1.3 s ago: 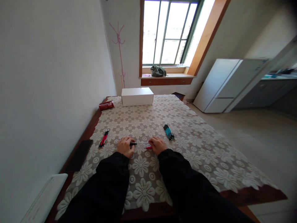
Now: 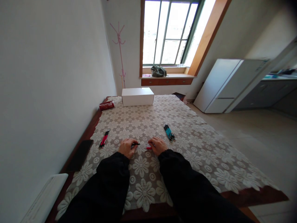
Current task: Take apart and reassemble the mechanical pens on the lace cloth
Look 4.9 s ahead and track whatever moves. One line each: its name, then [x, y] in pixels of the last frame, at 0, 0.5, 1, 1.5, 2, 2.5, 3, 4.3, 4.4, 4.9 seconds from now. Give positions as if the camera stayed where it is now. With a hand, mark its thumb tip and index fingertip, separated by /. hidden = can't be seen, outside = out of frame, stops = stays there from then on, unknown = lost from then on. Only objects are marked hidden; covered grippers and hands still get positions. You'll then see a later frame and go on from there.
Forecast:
black pen grip section: [135, 144] [137, 145] [138, 145] [138, 146] [138, 144] [138, 146] [138, 148] [134, 146] [134, 146] [139, 151]
left hand: [136, 146]/[138, 144] [138, 148]/[139, 145] [139, 148]/[140, 146] [139, 148]/[140, 147] [139, 147]/[140, 144] [140, 149]/[143, 146] [141, 150]/[142, 148] [137, 147]/[137, 146] [137, 148]/[137, 146] [143, 153]/[145, 152]
right hand: [149, 144]/[148, 144] [148, 145]/[146, 146] [147, 146]/[145, 146] [146, 147]/[144, 148] [147, 145]/[145, 146] [147, 145]/[146, 146] [146, 147]/[145, 147] [149, 151]/[148, 148] [149, 150]/[149, 148] [150, 150]/[150, 150]

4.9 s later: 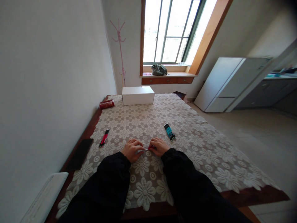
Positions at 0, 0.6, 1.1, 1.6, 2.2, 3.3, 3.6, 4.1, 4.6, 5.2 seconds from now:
red mechanical pen: [151, 148] [149, 147] [150, 142] [154, 138] [153, 140] [147, 145] [144, 146] stops
black pen grip section: [140, 150] [139, 149] [136, 145] [134, 144] [134, 145] [138, 146] stops
left hand: [143, 152]/[145, 151] [144, 153]/[147, 151] [139, 146]/[142, 142] [137, 146]/[137, 142] [136, 146]/[137, 145] [140, 148]/[142, 147] stops
right hand: [150, 149]/[150, 149] [147, 149]/[147, 149] [150, 142]/[149, 141] [156, 136]/[156, 134] [150, 141]/[149, 141] [146, 147]/[145, 146] [144, 149]/[143, 148] [144, 149]/[143, 149] [145, 148]/[142, 149] [145, 149]/[145, 148]

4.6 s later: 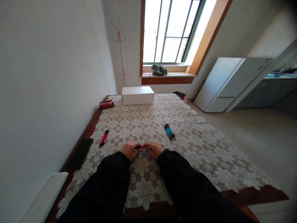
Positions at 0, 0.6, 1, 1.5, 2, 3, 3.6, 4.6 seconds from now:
left hand: [142, 150]/[142, 148] [142, 149]/[142, 148] [142, 149]/[141, 147] [142, 148]/[141, 147] [142, 149]/[141, 146] [141, 148]/[141, 147] [142, 148]/[142, 147] [140, 145]/[141, 143]

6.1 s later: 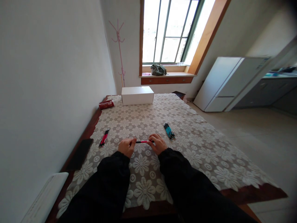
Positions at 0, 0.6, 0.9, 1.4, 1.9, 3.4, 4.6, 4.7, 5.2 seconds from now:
red mechanical pen: [143, 142] [142, 141] [142, 141] [143, 141] [142, 139] [164, 132] stops
black pen grip section: [138, 142] [136, 141] [136, 141] [137, 141] [136, 139] [162, 128] stops
red mechanical pen: [105, 138] [105, 138] [105, 138] [105, 138] [105, 138] [105, 138] [105, 138] [105, 138] [108, 131]
left hand: [135, 140]/[133, 147] [133, 138]/[131, 146] [133, 138]/[131, 146] [134, 139]/[131, 146] [132, 138]/[130, 145] [122, 135]/[121, 134] [108, 139]/[111, 132] [108, 139]/[110, 131] [108, 137]/[108, 128]
right hand: [147, 142]/[149, 143] [149, 141]/[150, 144] [149, 141]/[150, 144] [150, 140]/[152, 145] [149, 140]/[150, 141] [166, 137]/[168, 140] [168, 137]/[171, 141] stops

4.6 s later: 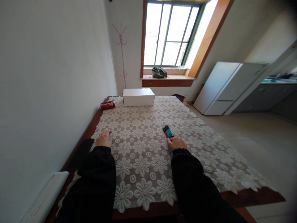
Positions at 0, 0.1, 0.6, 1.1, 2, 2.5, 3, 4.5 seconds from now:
red mechanical pen: [110, 130] [110, 130] [109, 132] [112, 135] [135, 140] [141, 144] stops
left hand: [108, 140]/[111, 133] [108, 139]/[111, 131] [109, 137]/[109, 128] [113, 138]/[113, 132] [136, 141]/[132, 134] [139, 144]/[137, 143] [138, 145]/[138, 144] [138, 148]/[138, 145]
right hand: [168, 139]/[171, 143] [168, 139]/[171, 143] [168, 139]/[170, 144] [167, 135]/[169, 141] [149, 145]/[149, 147] [148, 147]/[148, 148] [143, 145]/[145, 149] [144, 146]/[143, 147]

